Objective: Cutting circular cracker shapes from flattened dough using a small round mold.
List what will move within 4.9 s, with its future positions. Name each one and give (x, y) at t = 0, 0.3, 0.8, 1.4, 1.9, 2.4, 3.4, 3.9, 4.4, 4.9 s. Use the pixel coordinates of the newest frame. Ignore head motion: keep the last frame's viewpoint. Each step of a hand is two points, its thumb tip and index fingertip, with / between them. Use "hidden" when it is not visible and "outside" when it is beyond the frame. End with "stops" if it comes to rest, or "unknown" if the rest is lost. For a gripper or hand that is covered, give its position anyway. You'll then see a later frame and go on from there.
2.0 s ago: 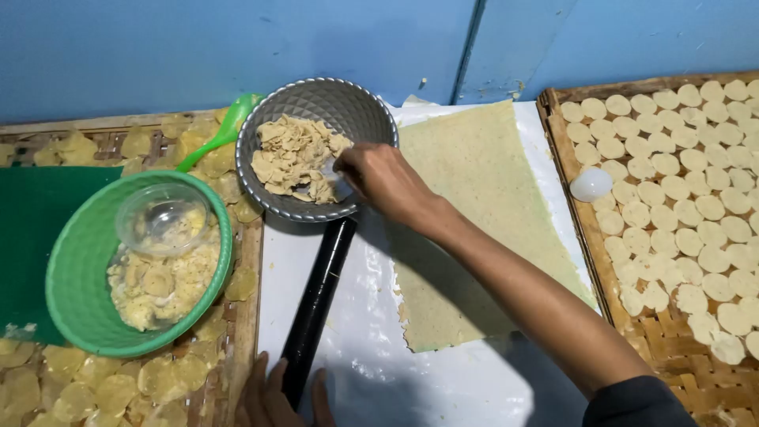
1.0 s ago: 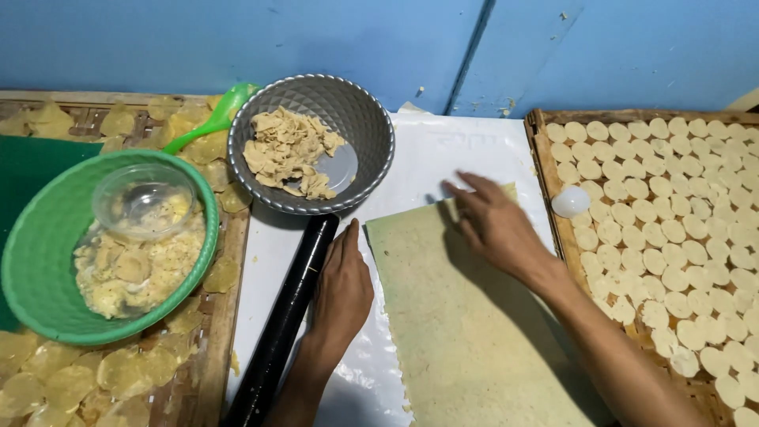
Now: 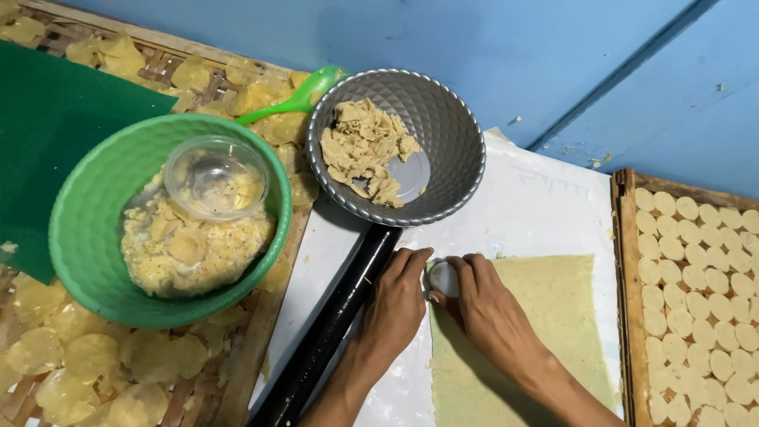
small translucent round mold: (444, 279) (438, 266) (434, 268) (487, 287) (471, 270) (470, 269) (503, 280) (492, 267) (554, 283) (529, 275)
left hand: (417, 279)/(432, 253) (420, 281)/(430, 249) (419, 279)/(430, 249) (417, 281)/(429, 260) (418, 276)/(431, 262) (418, 273)/(430, 260) (418, 283)/(431, 268) (418, 278)/(429, 263) (420, 282)/(433, 274) (419, 287)/(431, 269)
right hand: (435, 294)/(454, 259) (429, 275)/(455, 266) (432, 285)/(447, 262) (478, 300)/(499, 270) (459, 283)/(481, 263) (464, 278)/(475, 258) (493, 290)/(511, 260) (480, 273)/(500, 266) (547, 290)/(561, 265) (515, 280)/(538, 264)

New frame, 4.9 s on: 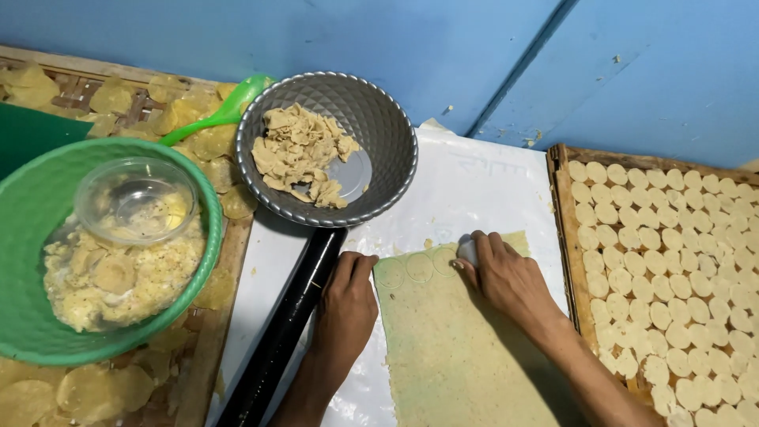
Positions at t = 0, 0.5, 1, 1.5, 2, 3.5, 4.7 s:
small translucent round mold: (470, 251) (466, 244) (509, 252) (491, 245) (531, 240) (408, 307) (434, 304)
right hand: (457, 258)/(477, 239) (454, 252)/(471, 242) (498, 259)/(515, 239) (481, 250)/(495, 237) (532, 240)/(531, 229) (395, 321)/(411, 285) (426, 314)/(443, 283)

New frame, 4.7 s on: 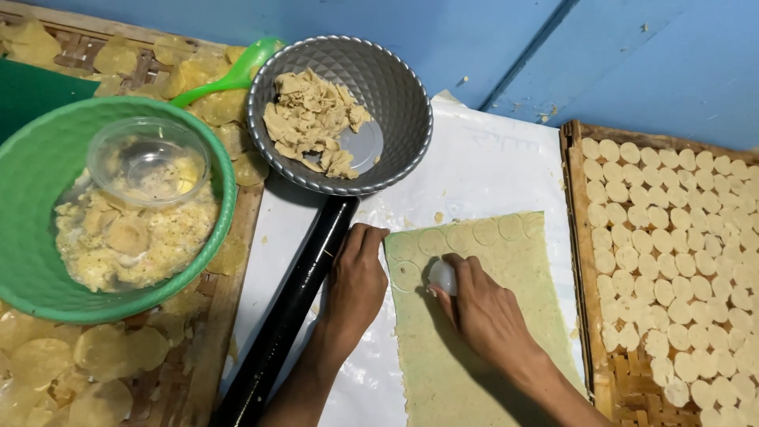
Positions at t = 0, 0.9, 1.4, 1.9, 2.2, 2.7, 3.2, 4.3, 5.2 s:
small translucent round mold: (442, 278) (430, 267) (461, 265) (455, 259) (467, 265) (482, 259) (480, 255) (508, 253) (540, 260)
right hand: (435, 287)/(453, 257) (416, 275)/(431, 256) (451, 274)/(470, 249) (443, 262)/(453, 260) (459, 271)/(463, 255) (472, 266)/(494, 248) (469, 260)/(482, 255) (497, 257)/(509, 248) (531, 266)/(548, 248)

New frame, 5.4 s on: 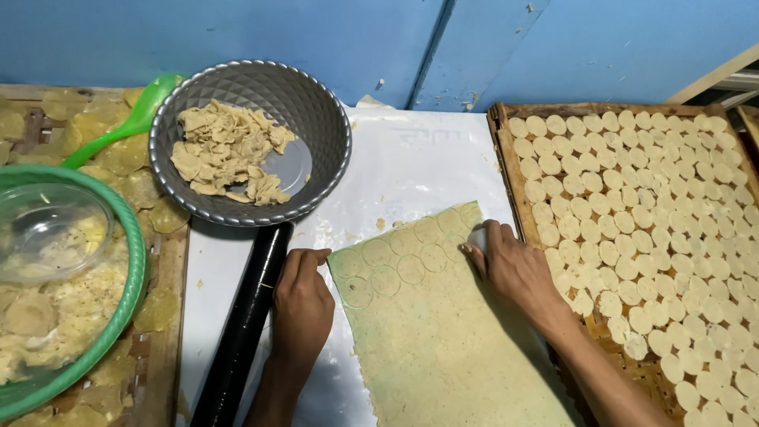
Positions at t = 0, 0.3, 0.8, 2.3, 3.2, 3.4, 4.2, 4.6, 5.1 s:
small translucent round mold: (479, 241) (481, 240) (461, 262) (392, 306) (416, 296) (426, 298) (415, 291) (450, 283) (440, 279)
right hand: (469, 243)/(491, 236) (470, 245)/(487, 232) (454, 274)/(467, 246) (385, 317)/(398, 284) (413, 303)/(424, 278) (419, 310)/(434, 276) (403, 300)/(419, 282) (446, 292)/(457, 263) (431, 289)/(444, 274)

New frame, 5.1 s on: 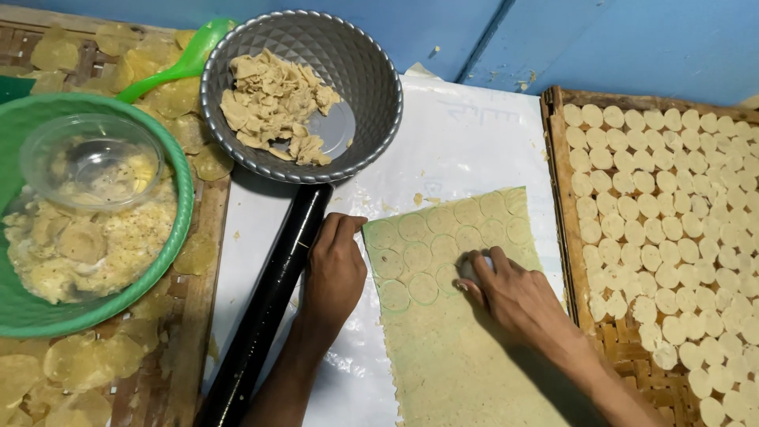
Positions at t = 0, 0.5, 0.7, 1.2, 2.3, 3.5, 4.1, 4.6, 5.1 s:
small translucent round mold: (473, 268) (502, 264) (513, 266) (496, 262) (527, 258) (532, 183) (401, 276) (399, 271) (441, 277)
flattened dough sheet on green mat: (471, 306) (471, 306) (471, 306) (471, 306) (471, 306) (469, 279) (469, 272) stops
left hand: (352, 241)/(364, 224) (349, 244)/(361, 228) (350, 244)/(363, 229) (351, 244)/(363, 229) (345, 246)/(368, 235) (354, 218)/(359, 187) (359, 210)/(368, 174) stops
right hand: (464, 277)/(478, 263) (494, 272)/(509, 252) (504, 276)/(523, 254) (491, 270)/(508, 259) (517, 267)/(535, 260) (545, 172)/(530, 168) (387, 290)/(412, 261) (382, 282)/(409, 256) (431, 291)/(450, 259)

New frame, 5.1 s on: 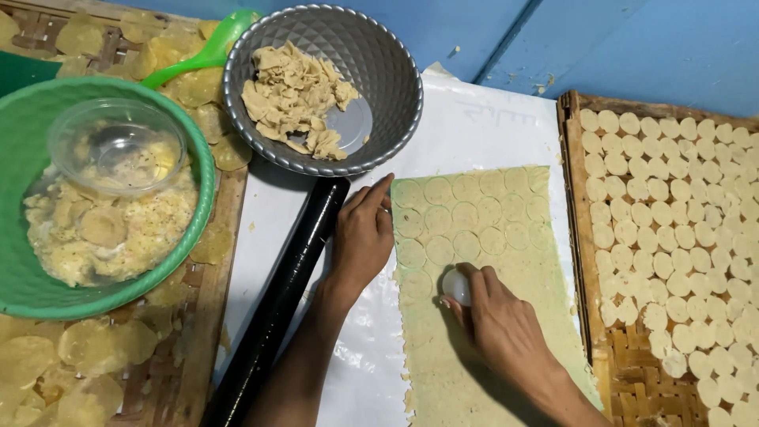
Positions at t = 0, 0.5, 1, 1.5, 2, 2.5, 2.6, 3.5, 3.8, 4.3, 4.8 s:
small translucent round mold: (457, 285) (444, 273) (444, 278) (472, 275) (471, 270) (505, 274) (498, 271) (520, 265) (524, 264) (526, 257) (556, 267)
right hand: (446, 298)/(467, 267) (430, 279)/(451, 261) (429, 287)/(444, 268) (465, 283)/(483, 259) (456, 276)/(478, 269) (496, 282)/(510, 257) (489, 276)/(506, 256) (517, 275)/(523, 257) (521, 271)/(526, 252) (515, 262)/(526, 251) (551, 279)/(564, 258)

